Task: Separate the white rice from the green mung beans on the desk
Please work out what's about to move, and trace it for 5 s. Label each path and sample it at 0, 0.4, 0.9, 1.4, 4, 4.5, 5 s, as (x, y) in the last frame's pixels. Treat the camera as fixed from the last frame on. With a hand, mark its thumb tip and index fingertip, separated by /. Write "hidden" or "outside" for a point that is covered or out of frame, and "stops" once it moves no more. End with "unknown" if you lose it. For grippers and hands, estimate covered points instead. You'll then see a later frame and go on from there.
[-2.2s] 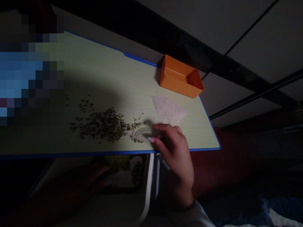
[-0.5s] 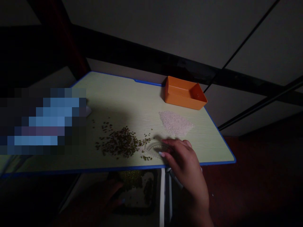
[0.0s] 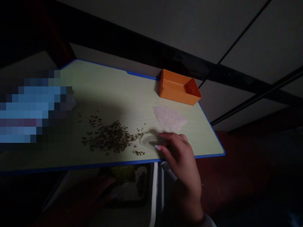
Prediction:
clear plastic protractor: (151, 143) (150, 144) (148, 145) (147, 144) (148, 146) (154, 148) (154, 151)
right hand: (159, 146)/(156, 138) (157, 148)/(154, 140) (155, 148)/(152, 140) (154, 147)/(152, 139) (155, 150)/(152, 142) (159, 150)/(156, 143) (161, 152)/(157, 145)

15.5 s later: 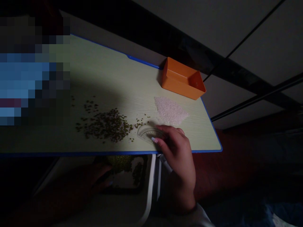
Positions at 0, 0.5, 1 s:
clear plastic protractor: (150, 134) (156, 127) (145, 135)
right hand: (156, 138)/(154, 129) (162, 132)/(161, 125) (152, 138)/(148, 129)

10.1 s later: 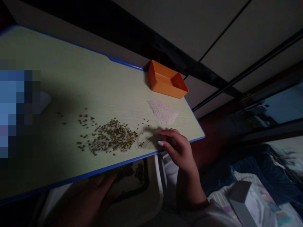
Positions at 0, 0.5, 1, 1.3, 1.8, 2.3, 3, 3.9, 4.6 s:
clear plastic protractor: (151, 141) (153, 140) (154, 134) (150, 139) (154, 143) (155, 143) (151, 144) (155, 137) (153, 140)
right hand: (160, 143)/(156, 136) (160, 142)/(158, 135) (159, 137)/(158, 130) (158, 140)/(155, 133) (161, 143)/(159, 137) (162, 144)/(159, 138) (160, 146)/(157, 139) (162, 139)/(160, 132) (160, 139)/(156, 135)

